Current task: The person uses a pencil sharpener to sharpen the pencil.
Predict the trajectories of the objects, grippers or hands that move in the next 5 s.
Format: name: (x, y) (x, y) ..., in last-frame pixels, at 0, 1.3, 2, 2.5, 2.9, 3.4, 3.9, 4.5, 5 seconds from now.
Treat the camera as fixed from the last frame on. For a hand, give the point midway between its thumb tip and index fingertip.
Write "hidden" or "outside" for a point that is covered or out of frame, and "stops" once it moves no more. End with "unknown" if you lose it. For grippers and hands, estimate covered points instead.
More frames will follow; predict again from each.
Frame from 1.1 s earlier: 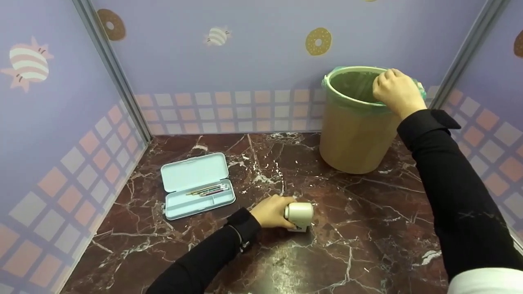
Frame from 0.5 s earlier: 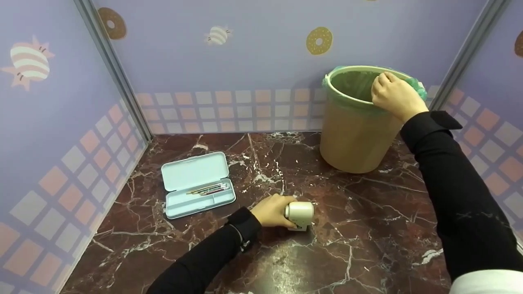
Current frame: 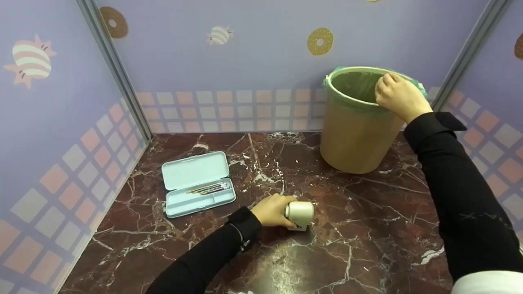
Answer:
clear plastic shavings drawer: hidden (397, 88) (354, 154) (332, 210) (325, 219) (319, 221) (316, 220) hidden hidden
right hand: (381, 82) (395, 88) (358, 152) (337, 207) (325, 217) (318, 216) (309, 217) (304, 217) (301, 217)

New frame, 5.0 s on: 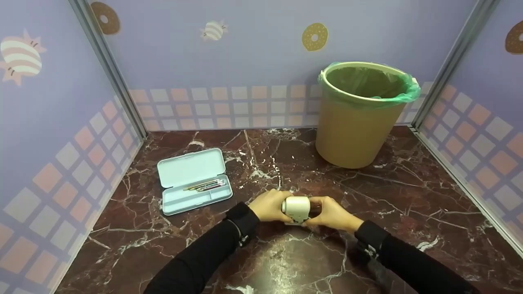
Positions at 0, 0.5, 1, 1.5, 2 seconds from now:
white pencil sharpener: (297, 209) (298, 209) (333, 192) (394, 181) hidden
left hand: (289, 210) (290, 210) (277, 180) (254, 167) unknown
right hand: (298, 212) (297, 212) (335, 198) (391, 188) unknown

